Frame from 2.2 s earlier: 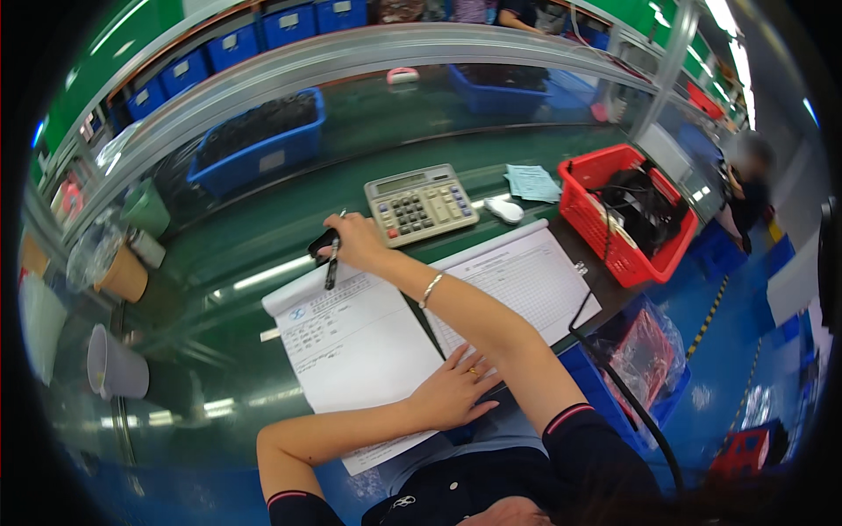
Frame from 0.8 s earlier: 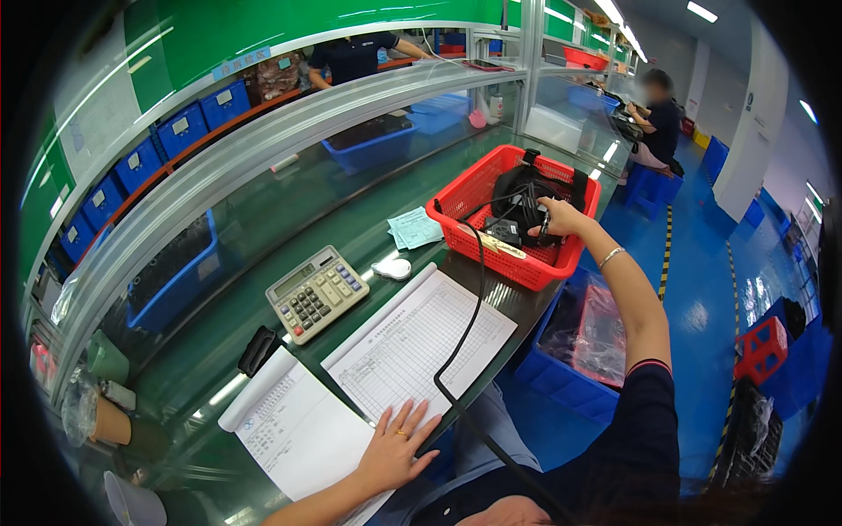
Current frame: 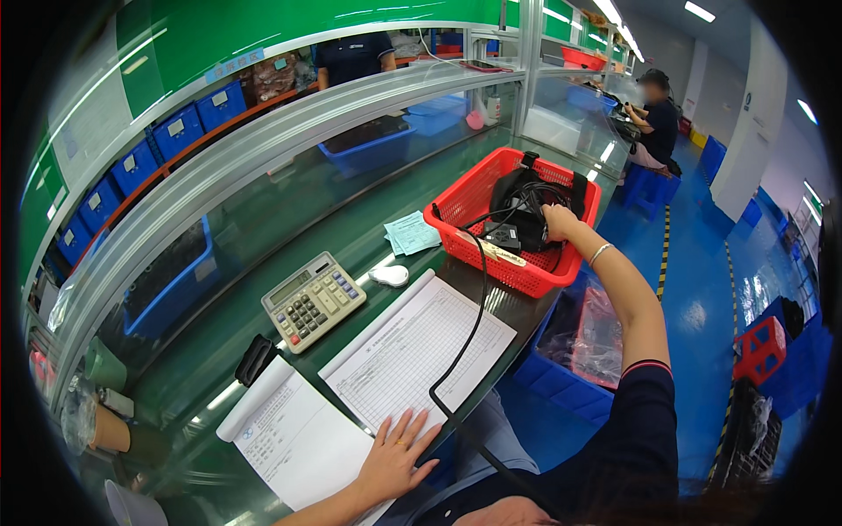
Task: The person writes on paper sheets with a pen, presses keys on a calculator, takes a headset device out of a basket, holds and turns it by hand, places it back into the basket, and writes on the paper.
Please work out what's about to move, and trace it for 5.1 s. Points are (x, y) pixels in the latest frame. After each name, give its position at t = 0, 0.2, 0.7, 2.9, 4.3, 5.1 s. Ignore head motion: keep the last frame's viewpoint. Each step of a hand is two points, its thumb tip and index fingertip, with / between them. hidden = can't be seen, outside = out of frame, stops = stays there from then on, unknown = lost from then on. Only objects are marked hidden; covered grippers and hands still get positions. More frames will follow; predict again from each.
black headset device with coiled cables: (524, 210) (526, 210) (528, 212) (525, 156) (362, 57) (128, 233)
black and silver pen: (542, 212) (541, 208) (540, 198) (556, 148) outside (106, 205)
right hand: (542, 243)/(546, 212) (545, 249)/(546, 223) (537, 201)/(542, 196) (549, 127)/(554, 124) outside (76, 189)/(76, 170)

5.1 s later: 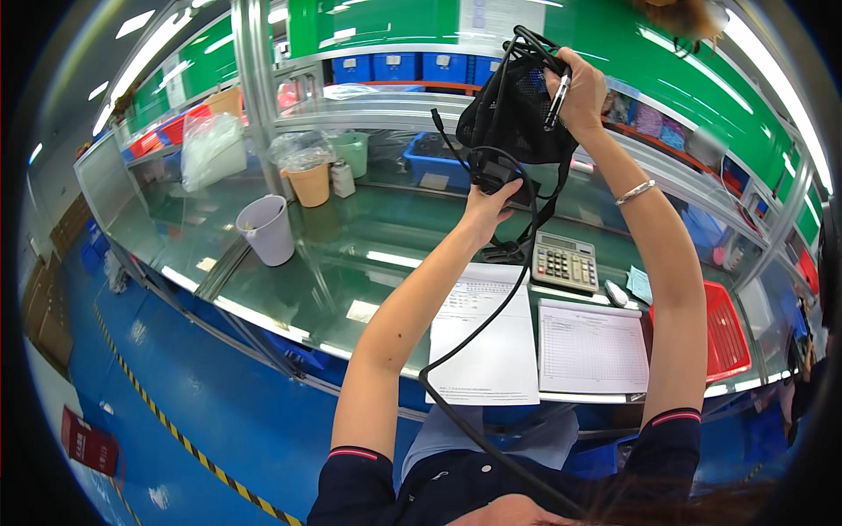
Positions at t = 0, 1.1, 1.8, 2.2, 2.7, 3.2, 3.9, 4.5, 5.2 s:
black headset device with coiled cables: (513, 116) (607, 141) (668, 183) (696, 175) (695, 173) (629, 147) (520, 133) (633, 159) (494, 123)
black and silver pen: (558, 100) (634, 137) (693, 196) (725, 181) (727, 179) (672, 153) (571, 134) (667, 167) (539, 120)
left hand: (516, 182)/(505, 180) (595, 199)/(579, 193) (648, 233)/(634, 228) (675, 218)/(661, 211) (677, 223)/(659, 214) (619, 206)/(599, 198) (524, 195)/(504, 186) (624, 212)/(607, 208) (507, 175)/(493, 172)
right hand: (544, 71)/(552, 63) (632, 105)/(640, 99) (693, 166)/(699, 165) (724, 154)/(731, 153) (724, 145)/(732, 143) (661, 106)/(671, 108) (556, 86)/(567, 89) (660, 125)/(668, 122) (529, 73)/(538, 71)

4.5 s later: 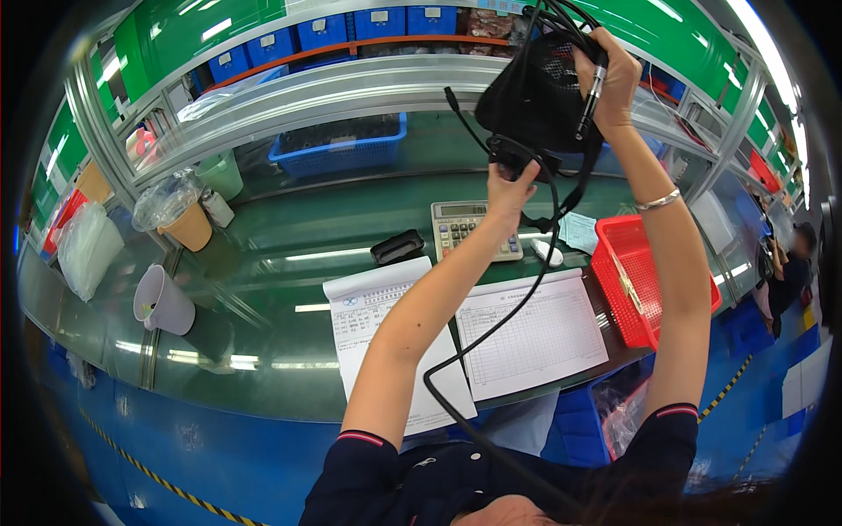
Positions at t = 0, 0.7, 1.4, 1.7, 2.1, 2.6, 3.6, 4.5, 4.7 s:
black headset device with coiled cables: (537, 99) (315, 112) (248, 236) (277, 218) (301, 211) (297, 210) (293, 216) stops
black and silver pen: (591, 101) (371, 89) (273, 238) (301, 227) (333, 234) (341, 247) (376, 261) (354, 210) (397, 265)
left hand: (537, 162)/(515, 158) (368, 160)/(353, 158) (302, 250)/(300, 245) (321, 227)/(328, 227) (330, 230)/(335, 222) (310, 229)/(317, 227) (328, 342)/(312, 314) (287, 292)/(289, 282) (289, 311)/(276, 301)
right hand: (572, 46)/(585, 39) (341, 26)/(353, 18) (253, 207)/(255, 197) (283, 205)/(286, 194) (316, 216)/(322, 203) (332, 229)/(329, 221) (340, 243)/(339, 218) (330, 218)/(340, 175) (361, 253)/(362, 216)

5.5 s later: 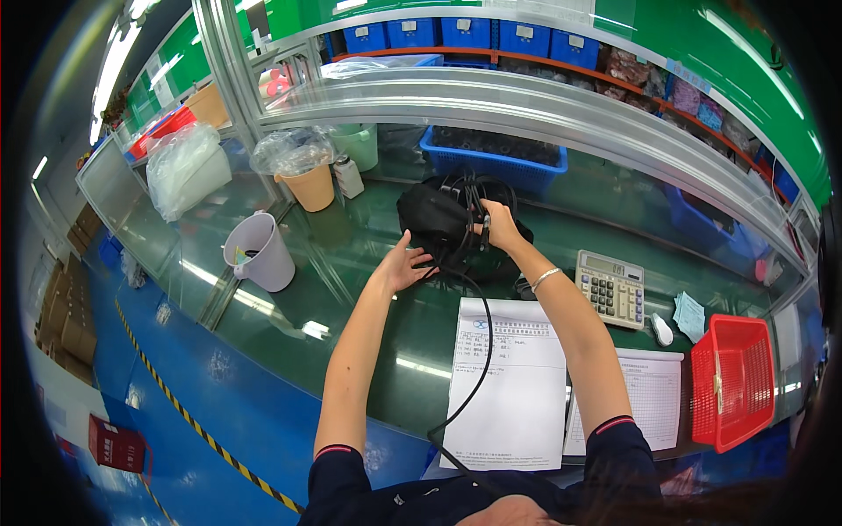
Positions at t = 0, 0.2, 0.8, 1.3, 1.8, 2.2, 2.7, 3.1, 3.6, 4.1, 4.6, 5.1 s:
black headset device with coiled cables: (447, 218) (448, 216) (475, 220) (510, 195) (722, 273) (777, 340) (740, 373) (731, 383) stops
black and silver pen: (484, 233) (487, 222) (502, 224) (544, 242) (745, 343) (786, 388) (756, 396) (741, 415) (745, 441) outside (655, 415) (664, 379)
left hand: (408, 228)/(420, 252) (408, 220)/(432, 248) (436, 208)/(475, 217) (448, 185)/(497, 194) (679, 232)/(704, 249) (759, 307)/(774, 332) (724, 341)/(743, 365) (725, 340)/(736, 364) (692, 394)/(692, 376) (558, 455)/(567, 446) outside (547, 463)/(557, 453)
right hand: (468, 229)/(473, 211) (463, 213)/(470, 207) (474, 204)/(478, 198) (515, 201)/(517, 188) (742, 288)/(744, 266) (788, 346)/(793, 339) (754, 368)/(758, 367) (742, 385)/(748, 383) (754, 408)/(773, 390) (642, 505)/(625, 500) (638, 377)/(629, 382) (630, 357)/(635, 370)

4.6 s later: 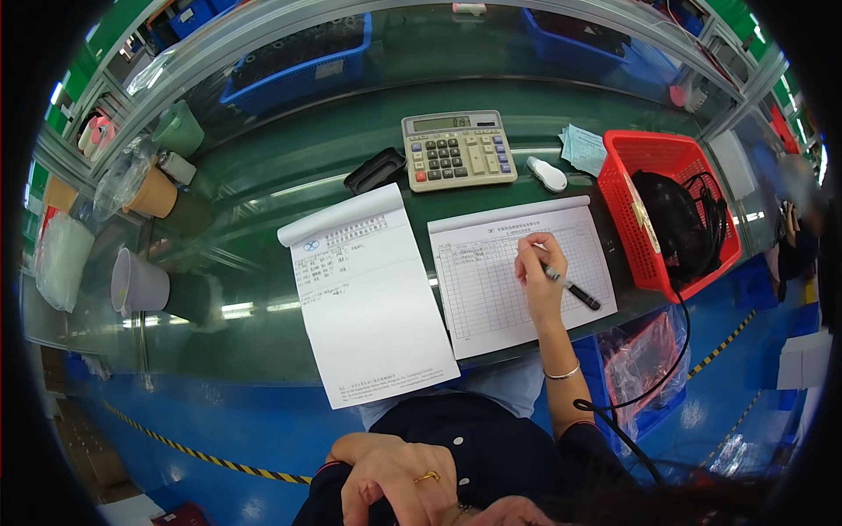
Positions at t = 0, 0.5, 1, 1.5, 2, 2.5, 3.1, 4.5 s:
black and silver pen: (566, 283) (569, 234) (573, 246) (570, 244) (567, 239) (561, 235) stops
left hand: outside (442, 373)/(443, 362) (420, 358)/(419, 347) (422, 357)/(421, 345) (417, 357)/(417, 347) (413, 362)/(416, 350) unknown
right hand: (523, 240)/(515, 249) (513, 218)/(525, 231) (520, 225)/(529, 238) (520, 222)/(528, 236) (520, 218)/(530, 233) (510, 225)/(525, 243) stops

